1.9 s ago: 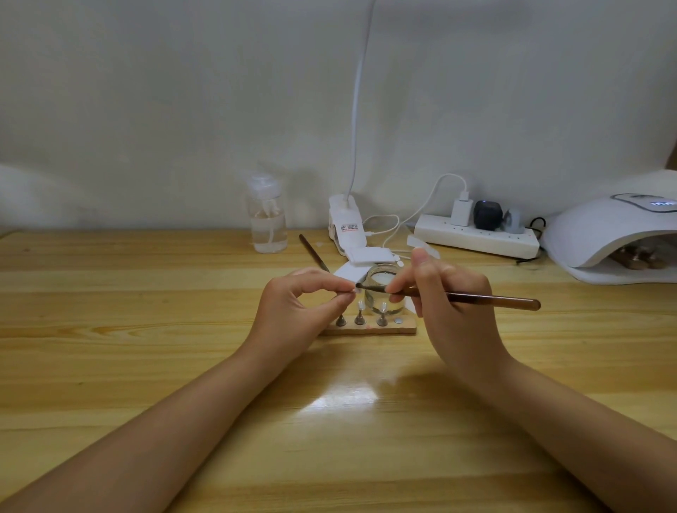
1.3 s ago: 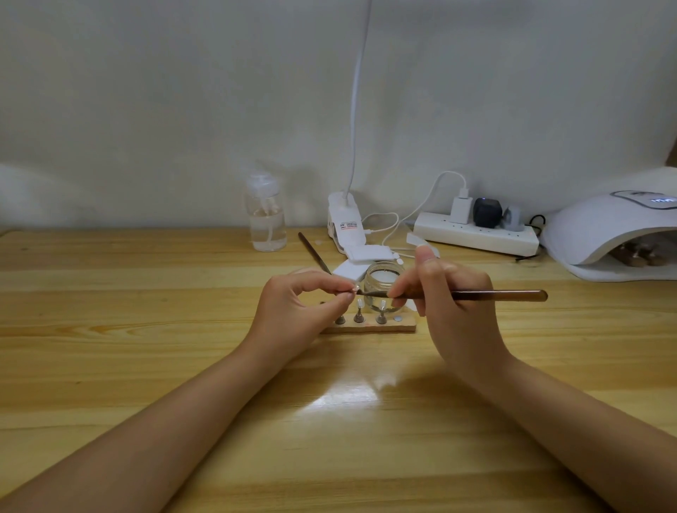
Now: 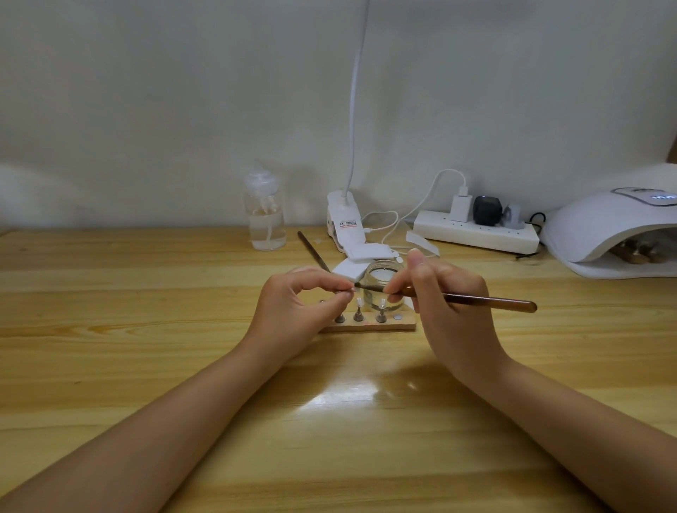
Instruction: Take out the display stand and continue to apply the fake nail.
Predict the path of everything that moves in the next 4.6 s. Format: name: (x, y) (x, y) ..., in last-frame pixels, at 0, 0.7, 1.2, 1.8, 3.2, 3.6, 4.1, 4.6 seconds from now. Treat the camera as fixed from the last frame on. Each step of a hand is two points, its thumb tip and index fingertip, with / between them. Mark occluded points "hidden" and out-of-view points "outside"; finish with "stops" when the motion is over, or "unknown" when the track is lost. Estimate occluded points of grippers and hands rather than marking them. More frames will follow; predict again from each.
left hand: (352, 295)/(360, 284) (351, 294)/(360, 284) (351, 291)/(360, 282) (350, 292)/(358, 283) (348, 285)/(355, 266) stops
right hand: (407, 255)/(383, 291) (418, 250)/(390, 294) (421, 248)/(391, 289) (415, 245)/(386, 279) (409, 247)/(384, 287) (408, 247)/(381, 281) (408, 248)/(380, 286) (414, 245)/(381, 276)

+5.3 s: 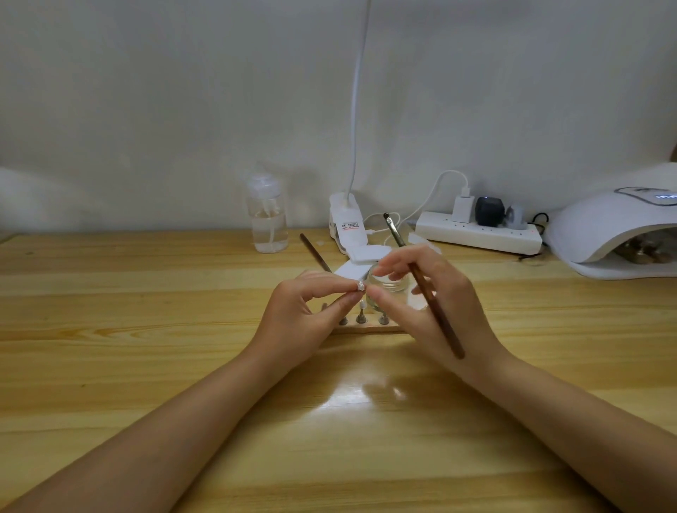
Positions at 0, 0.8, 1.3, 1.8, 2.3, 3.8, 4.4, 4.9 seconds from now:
brown-handled nail brush: (424, 287) (451, 270) (450, 291) (446, 297) (484, 273) (498, 282) (488, 288) (458, 308)
small metal holder with fake nail: (362, 287) (401, 270) (404, 310) stops
left hand: (360, 297)/(367, 273) (376, 327)/(359, 271) (367, 327)/(359, 285) (367, 326)/(360, 287) (368, 324)/(363, 286) (369, 325)/(366, 291) stops
right hand: (366, 288)/(378, 266) (391, 275)/(403, 255) (398, 303)/(408, 276) (396, 309)/(407, 280) (455, 243)/(413, 253) (454, 244)/(429, 292) (443, 252)/(421, 298) (405, 271)/(383, 311)

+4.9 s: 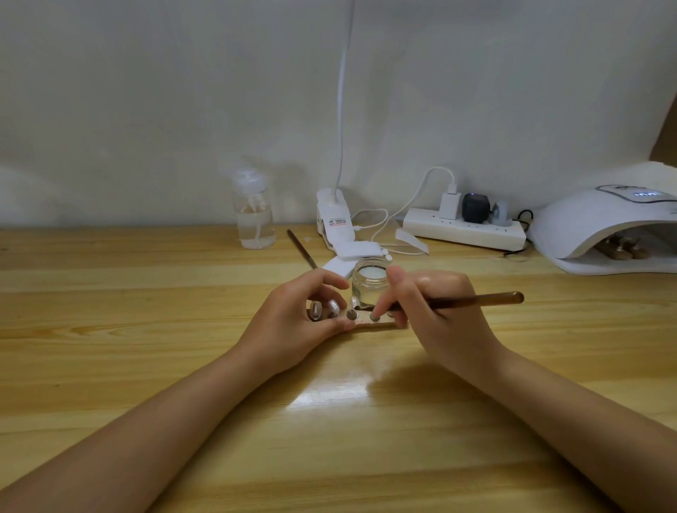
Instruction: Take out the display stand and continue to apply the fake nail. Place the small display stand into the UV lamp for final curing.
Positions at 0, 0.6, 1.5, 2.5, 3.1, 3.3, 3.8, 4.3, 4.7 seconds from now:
brown-handled nail brush: (440, 303) (430, 302) (408, 311) (476, 266) (440, 323) (436, 329) (443, 294) stops
small metal holder with fake nail: (390, 309) (390, 309) hidden (397, 307) (402, 309) (403, 307) (411, 291) (614, 235) outside
wooden nail display stand: (360, 319) (361, 319) (355, 323) (365, 318) (369, 319) (370, 317) (374, 302) (573, 245) (674, 248)
left hand: (356, 324)/(351, 287) (359, 324)/(354, 287) (358, 322)/(354, 288) (359, 322)/(356, 285) (361, 323)/(356, 282) (359, 324)/(355, 279) (368, 311)/(356, 267) (558, 257)/(537, 210) (638, 258)/(628, 206)
right hand: (388, 266)/(366, 306) (382, 263)/(356, 300) (357, 274)/(336, 304) (425, 235)/(416, 216) (430, 302)/(407, 272) (425, 301)/(399, 274) (446, 286)/(425, 273) (591, 191)/(544, 238) outside/(673, 259)

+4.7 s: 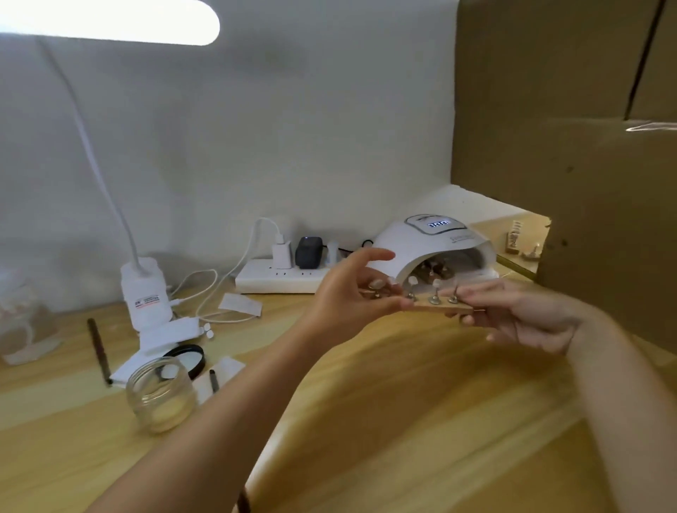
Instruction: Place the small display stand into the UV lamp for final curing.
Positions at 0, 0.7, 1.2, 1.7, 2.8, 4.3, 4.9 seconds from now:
small metal holder with fake nail: (454, 295) (469, 289) (474, 287) hidden hidden hidden hidden
wooden nail display stand: (422, 303) (460, 276) (466, 272) (450, 264) stops
wooden nail display stand: (436, 272) (436, 272) (436, 272) hidden (460, 270) (474, 279) (534, 297)
left hand: (412, 306)/(398, 255) (426, 288)/(437, 294) (420, 295)/(429, 288) (419, 296)/(427, 287) (421, 296)/(431, 286) (442, 262)/(459, 249) (431, 289)/(444, 278)
right hand: (460, 302)/(438, 301) (466, 296)/(460, 292) (471, 293)/(467, 290) (442, 268)/(445, 271) (460, 273)/(460, 258) (459, 278)/(471, 282) (538, 315)/(567, 317)

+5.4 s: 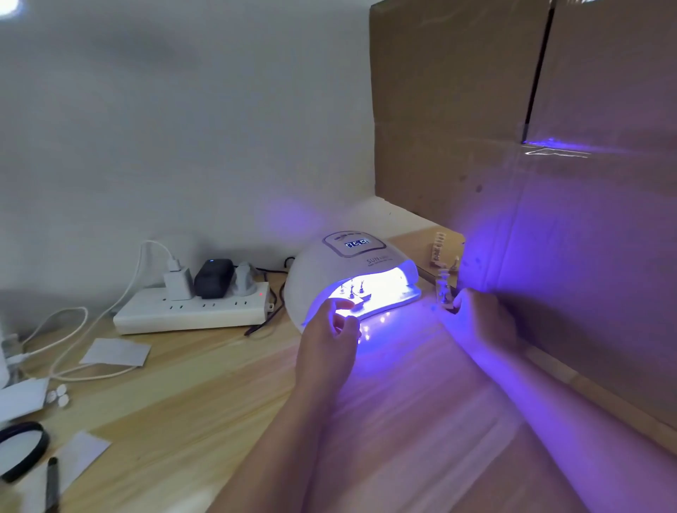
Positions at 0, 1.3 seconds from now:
wooden nail display stand: (444, 294) (448, 280)
left hand: (349, 318)/(362, 309) (330, 306)/(347, 311)
right hand: (433, 303)/(455, 315) (366, 301)/(377, 328)

